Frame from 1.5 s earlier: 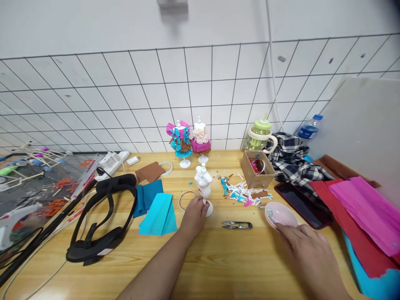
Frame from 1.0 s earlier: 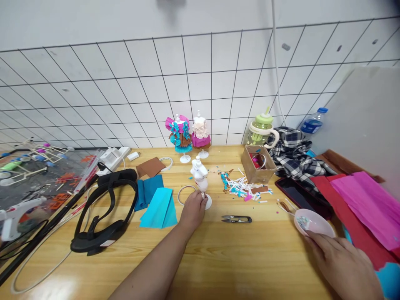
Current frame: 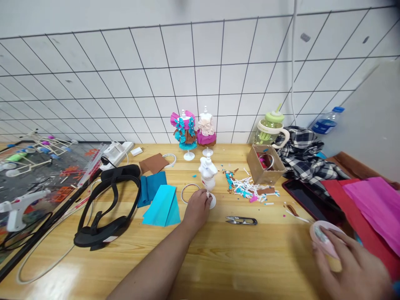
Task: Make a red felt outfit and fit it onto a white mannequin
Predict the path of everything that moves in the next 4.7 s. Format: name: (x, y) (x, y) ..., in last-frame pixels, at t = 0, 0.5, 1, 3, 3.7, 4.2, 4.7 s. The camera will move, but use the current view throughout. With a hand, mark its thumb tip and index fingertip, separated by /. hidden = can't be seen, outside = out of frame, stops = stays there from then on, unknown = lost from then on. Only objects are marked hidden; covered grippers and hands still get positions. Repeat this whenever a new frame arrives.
pile of colorful scraps: (248, 188) (248, 188) (238, 185) hidden (227, 179) stops

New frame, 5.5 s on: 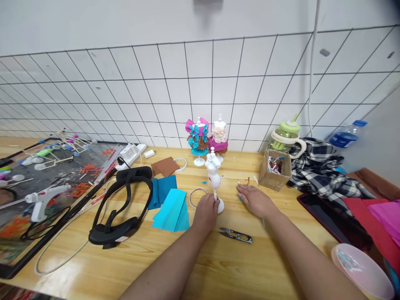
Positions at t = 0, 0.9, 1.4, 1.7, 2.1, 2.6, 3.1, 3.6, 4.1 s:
bare white mannequin: (214, 172) (201, 168) (204, 168) (210, 168) (216, 170) (224, 171) (220, 171) stops
pile of colorful scraps: (242, 196) (251, 205) (255, 209) (254, 205) (254, 205) (254, 205) (257, 205) (244, 197) (241, 193)
right hand: (238, 193)/(235, 186) (240, 197)/(238, 190) (242, 184)/(248, 177) (255, 199)/(253, 193) (254, 195)/(252, 190) (262, 204)/(270, 195) (260, 224)/(274, 203) (240, 200)/(237, 187) (242, 197)/(244, 199)

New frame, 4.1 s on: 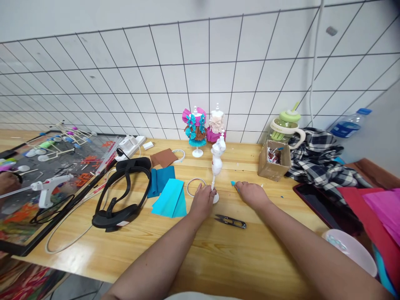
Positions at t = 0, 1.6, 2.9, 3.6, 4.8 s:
pile of colorful scraps: (237, 184) (273, 154) stops
right hand: (237, 188)/(240, 189) (275, 147)/(276, 143) (230, 197)/(227, 184) (256, 193)/(265, 184) (256, 205)/(261, 186)

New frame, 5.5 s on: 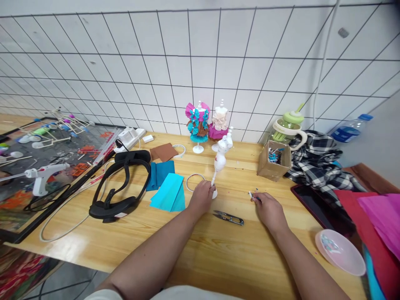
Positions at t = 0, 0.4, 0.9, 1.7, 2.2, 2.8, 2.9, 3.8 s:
right hand: (255, 198)/(251, 198) (278, 164)/(278, 165) (272, 148)/(279, 154) (253, 201)/(258, 189) (256, 199)/(254, 187) (246, 206)/(256, 193) (244, 199)/(254, 188) (249, 193)/(248, 196)

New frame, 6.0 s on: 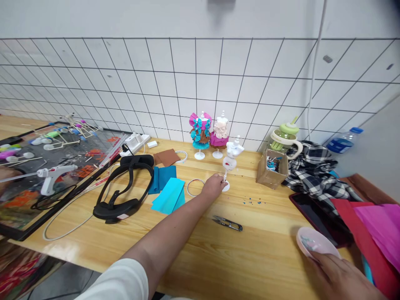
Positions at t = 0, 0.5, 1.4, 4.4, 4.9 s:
pink plastic dish: (317, 247) (266, 194) (265, 190) stops
small turquoise felt pieces: hidden (171, 189) (158, 184) (168, 172) (168, 172)
left hand: (226, 184)/(225, 182) (185, 203)/(185, 192) (145, 186)/(145, 188) (171, 185)/(171, 182) (170, 184)/(171, 181)
right hand: (309, 263)/(302, 253) (267, 205)/(265, 201) (229, 238)/(218, 228) unknown

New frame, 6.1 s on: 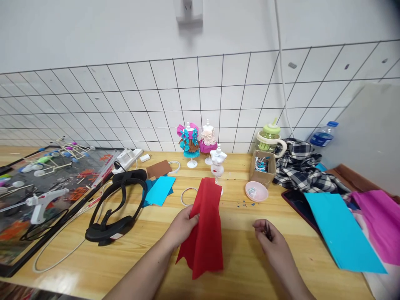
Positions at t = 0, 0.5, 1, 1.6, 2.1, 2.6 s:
black thread snips: (268, 231) (243, 238) (237, 226) (252, 219) (263, 225) (227, 231)
red felt sheet: (205, 227) (187, 217) (213, 238) (223, 231) (210, 243) (203, 242)
left hand: (207, 216)/(211, 209) (190, 208)/(193, 200) unknown
right hand: (252, 229)/(251, 227) (229, 238)/(220, 231) (220, 232)/(216, 221) (236, 215)/(235, 211) (248, 216)/(252, 212) (229, 231)/(222, 228)

